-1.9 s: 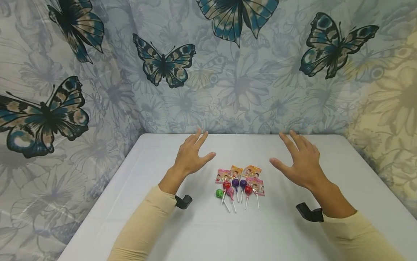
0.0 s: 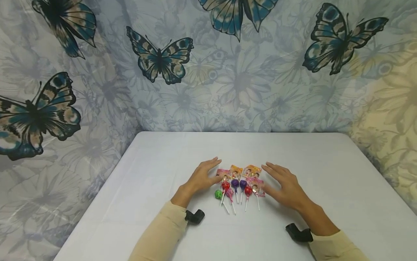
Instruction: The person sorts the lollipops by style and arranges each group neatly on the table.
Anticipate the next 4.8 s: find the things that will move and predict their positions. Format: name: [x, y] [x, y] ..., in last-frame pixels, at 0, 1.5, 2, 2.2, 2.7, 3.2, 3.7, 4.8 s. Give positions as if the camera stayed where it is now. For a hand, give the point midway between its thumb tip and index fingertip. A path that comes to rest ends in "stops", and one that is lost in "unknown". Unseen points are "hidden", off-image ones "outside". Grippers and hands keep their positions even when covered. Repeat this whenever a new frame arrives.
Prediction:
lollipop in pink packet: [224, 175] [224, 175] [224, 177] [223, 177] [223, 176] [219, 173] [215, 170] [208, 156]
left hand: [227, 169] [228, 176] [229, 179] [229, 180] [228, 180] [225, 175] [221, 171] [214, 155]
right hand: [268, 177] [266, 193] stops

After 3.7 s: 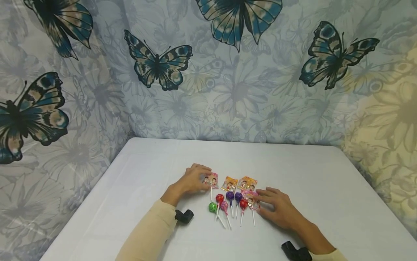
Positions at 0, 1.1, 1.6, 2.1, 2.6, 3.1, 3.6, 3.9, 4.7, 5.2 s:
lollipop in pink packet: [210, 181] [203, 165] [199, 160] stops
left hand: [217, 181] [209, 164] [204, 160] stops

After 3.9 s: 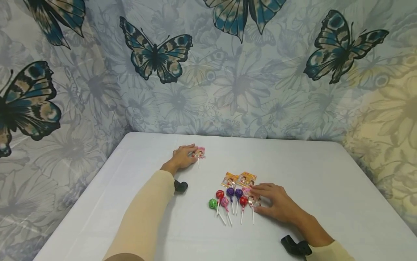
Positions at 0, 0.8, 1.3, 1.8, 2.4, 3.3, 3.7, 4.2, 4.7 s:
lollipop in pink packet: [251, 197] [254, 197] [257, 192] [249, 172] [234, 157] [222, 154] [220, 156] stops
right hand: [258, 201] [261, 201] [263, 194] [254, 177] [239, 160] [226, 156] [225, 157] [224, 156] [228, 152]

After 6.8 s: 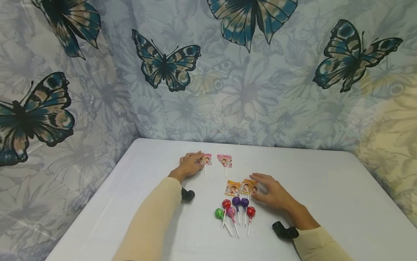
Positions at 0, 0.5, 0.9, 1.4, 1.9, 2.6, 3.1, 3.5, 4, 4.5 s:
lollipop in orange packet: [249, 187] [249, 188] [250, 188] [251, 188] [253, 186] [255, 172] [251, 165] [248, 164] stops
right hand: [256, 186] [256, 190] [257, 189] [257, 190] [259, 188] [262, 174] [257, 166] [254, 165] stops

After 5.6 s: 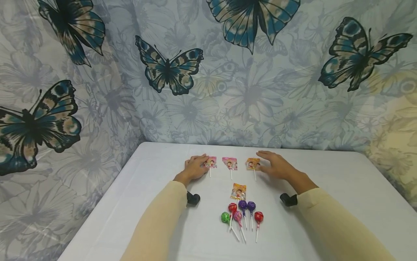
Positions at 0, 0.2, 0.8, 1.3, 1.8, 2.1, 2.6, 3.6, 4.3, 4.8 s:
right hand: [264, 161] [265, 161] [266, 168] [260, 176] [250, 179] [250, 186] [248, 193] [246, 196] [248, 192] [250, 189]

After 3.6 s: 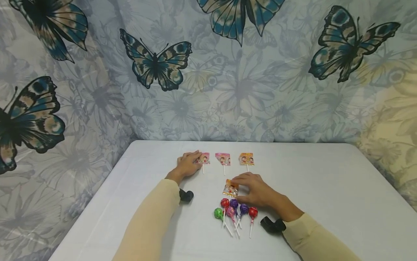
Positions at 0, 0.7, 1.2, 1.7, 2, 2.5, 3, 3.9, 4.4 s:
lollipop in orange packet: [231, 188] [233, 185] [235, 182] [241, 173] [246, 172] [257, 163] [263, 159] stops
right hand: [238, 192] [240, 188] [242, 184] [249, 177] [255, 174] [266, 164] [272, 159] stops

